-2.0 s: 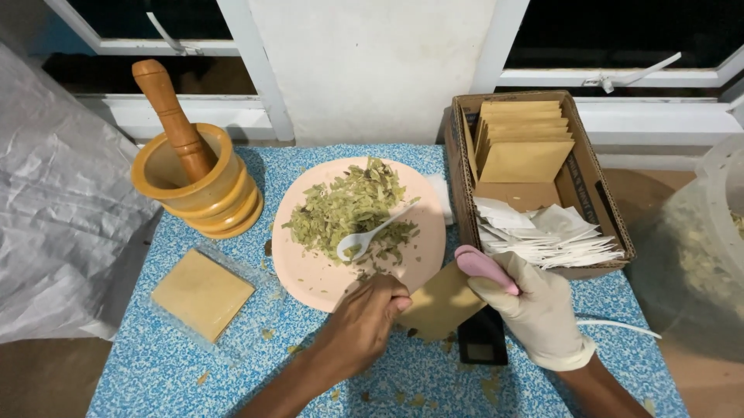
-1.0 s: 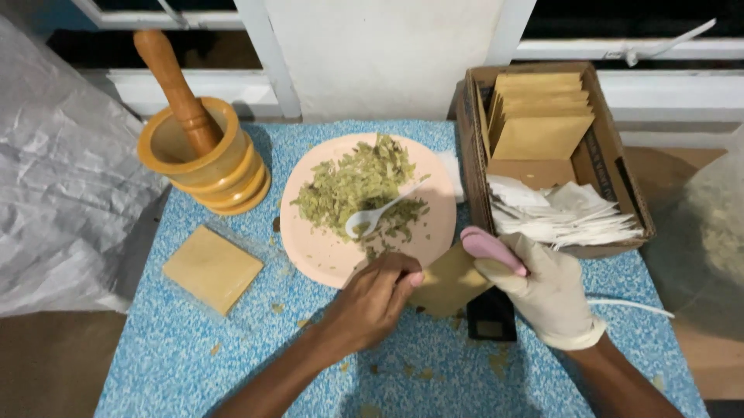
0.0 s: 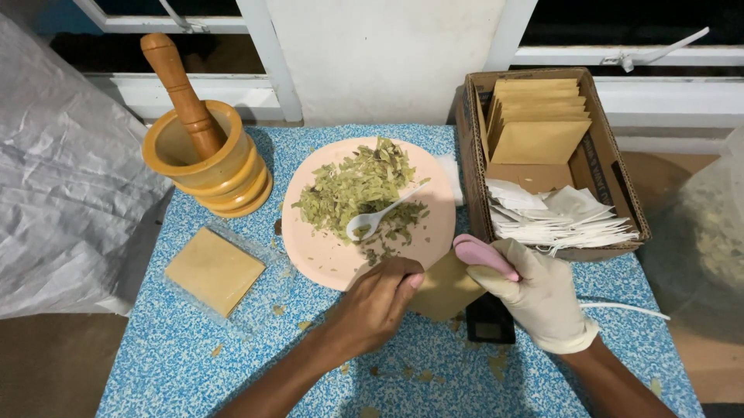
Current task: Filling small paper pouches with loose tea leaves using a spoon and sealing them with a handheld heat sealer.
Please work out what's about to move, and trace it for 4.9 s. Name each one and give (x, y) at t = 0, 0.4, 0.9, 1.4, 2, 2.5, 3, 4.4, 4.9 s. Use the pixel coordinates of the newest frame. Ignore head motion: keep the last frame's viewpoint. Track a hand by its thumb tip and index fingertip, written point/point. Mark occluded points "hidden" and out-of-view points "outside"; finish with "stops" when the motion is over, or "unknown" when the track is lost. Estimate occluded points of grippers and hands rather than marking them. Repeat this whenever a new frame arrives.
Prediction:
pink handheld heat sealer: (496, 261) (486, 270) (474, 280) (475, 277) (475, 277) (485, 278) (553, 300) (596, 336) (596, 336)
brown paper pouch: (445, 289) (439, 298) (436, 307) (435, 307) (435, 307) (433, 300) (432, 279) (470, 241) (544, 140)
left hand: (415, 280)/(419, 279) (427, 287)/(426, 280) (425, 288)/(429, 279) (425, 286)/(432, 276) (424, 286)/(430, 278) (420, 283)/(430, 276) (405, 266)/(409, 274) (449, 233)/(446, 242) (507, 126)/(508, 137)
right hand: (477, 270)/(495, 263) (459, 285)/(478, 270) (451, 292)/(459, 272) (451, 289)/(464, 277) (451, 289)/(461, 273) (451, 287)/(469, 253) (507, 300)/(523, 249) (473, 242)/(455, 170) (568, 146)/(569, 86)

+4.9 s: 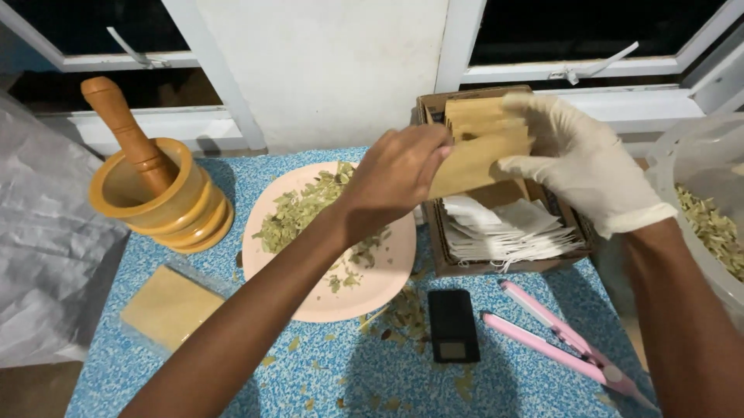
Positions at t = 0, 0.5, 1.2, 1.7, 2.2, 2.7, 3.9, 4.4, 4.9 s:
brown paper pouch: (479, 164) (501, 152) (494, 161) stops
left hand: (446, 151)/(450, 161) (490, 133)/(495, 130) (478, 146)/(483, 143) (480, 146)/(483, 145) (479, 151)/(486, 136) (480, 197)/(474, 193) (471, 202)/(466, 203) (463, 208)/(463, 204) (462, 214)/(470, 200)
right hand: (504, 167)/(499, 111) (529, 136)/(526, 124) (515, 154)/(506, 140) (506, 172)/(508, 162) (488, 195)/(485, 182) (496, 199)/(488, 186) (489, 214)/(482, 214) (490, 216)/(487, 207) (489, 202)/(502, 197)

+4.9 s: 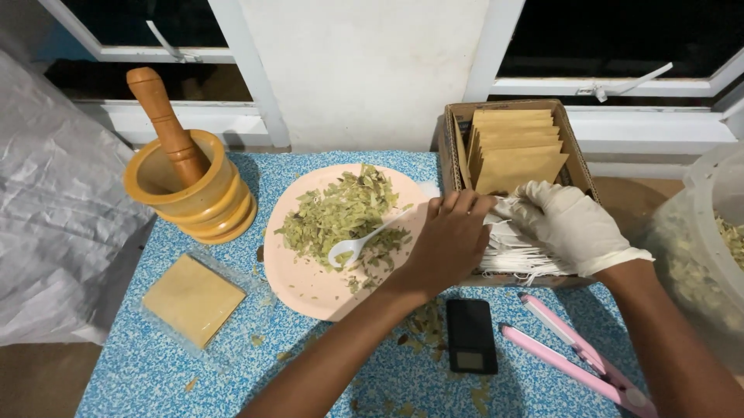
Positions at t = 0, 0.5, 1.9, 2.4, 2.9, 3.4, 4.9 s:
white tea bag: (498, 214) (500, 212) (414, 267) (406, 291) (396, 303) stops
left hand: (486, 222)/(494, 209) (483, 222)/(491, 215) (406, 282)/(410, 263) (399, 290)/(401, 274) (387, 310)/(386, 299) (391, 311)/(393, 305) (390, 314)/(389, 322)
right hand: (513, 212)/(525, 208) (511, 209)/(515, 205) (427, 263)/(415, 238) (419, 300)/(416, 282) (415, 303)/(412, 296) (409, 309)/(416, 301) (409, 311)/(414, 295)

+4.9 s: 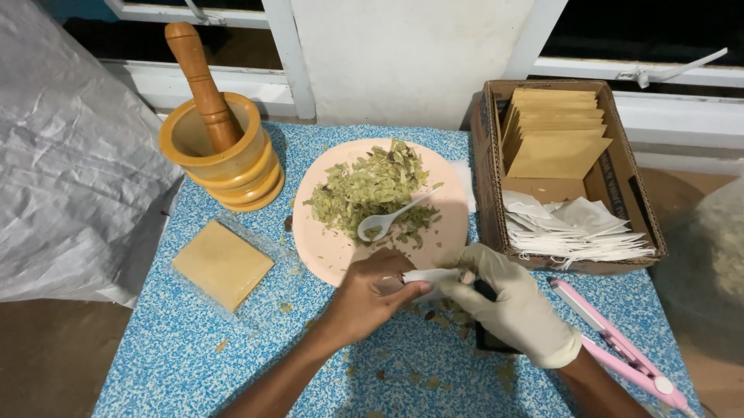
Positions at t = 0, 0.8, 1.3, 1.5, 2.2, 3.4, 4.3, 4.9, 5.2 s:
white tea bag: (430, 283) (433, 287) (434, 280) (439, 296) (446, 291) (445, 284) (437, 274) stops
left hand: (422, 290)/(417, 298) (420, 282)/(417, 251) (401, 255)/(406, 255) (407, 262)/(409, 262) (415, 271)/(415, 258) (420, 274)/(422, 266) (412, 272)/(412, 265) (413, 270)/(413, 263) (417, 275)/(416, 266)
right hand: (443, 287)/(448, 272) (441, 289)/(454, 304) (444, 284)/(462, 288) (440, 289)/(428, 271) (444, 282)/(445, 282) (447, 276)/(438, 263) (435, 298)/(425, 276) (437, 295)/(428, 272) (437, 297)/(436, 289)

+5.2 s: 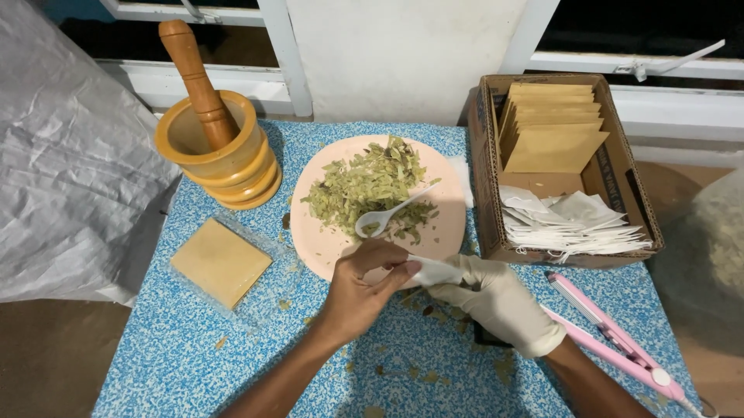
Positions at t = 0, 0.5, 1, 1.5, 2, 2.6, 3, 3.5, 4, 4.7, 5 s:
left hand: (414, 271)/(413, 262) (419, 277)/(418, 268) (421, 278)/(420, 266) (417, 274)/(415, 265) (412, 266)/(407, 263) (409, 263)/(404, 264) (408, 260)/(405, 265) (407, 260)/(403, 269) (402, 257)/(402, 267) (411, 265)/(405, 271) (413, 266)/(406, 271)
right hand: (435, 293)/(433, 284) (436, 291)/(426, 267) (430, 295)/(416, 268) (436, 293)/(422, 277) (432, 294)/(423, 276) (428, 291)/(425, 271) (430, 290)/(434, 284) (420, 289)/(423, 277) (428, 279)/(426, 269) (442, 265)/(440, 262) (444, 266)/(442, 268)

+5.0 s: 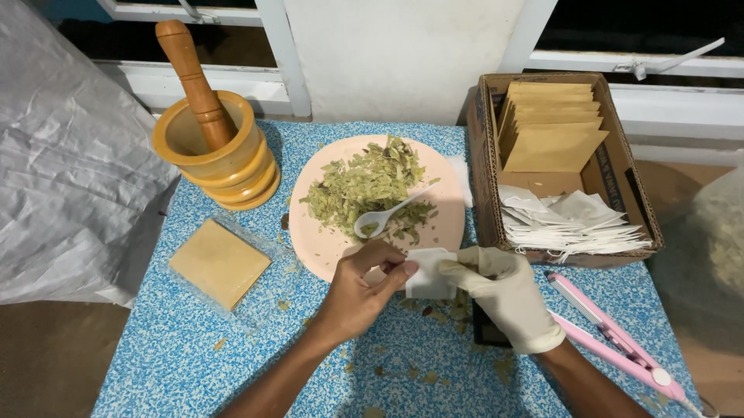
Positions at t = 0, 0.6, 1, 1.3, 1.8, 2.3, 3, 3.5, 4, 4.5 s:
pink handheld heat sealer: (608, 340) (608, 340) (608, 340) (608, 340) (608, 340) (608, 340) (596, 333) (592, 330) (527, 292) (477, 277)
left hand: (412, 266)/(406, 271) (409, 265)/(405, 267) (412, 267)/(408, 268) (413, 266)/(405, 268) (415, 265)/(409, 237) (412, 260)/(407, 256) (409, 266)/(410, 254) (410, 267)/(412, 258) (412, 276)/(416, 269) (413, 274)/(417, 270)
right hand: (444, 265)/(442, 268) (436, 269)/(435, 258) (440, 259)/(439, 250) (444, 265)/(442, 252) (450, 268)/(443, 255) (448, 261)/(443, 249) (564, 338)/(597, 275) (588, 311)/(580, 293) (487, 312)/(502, 235) (439, 294)/(445, 230)

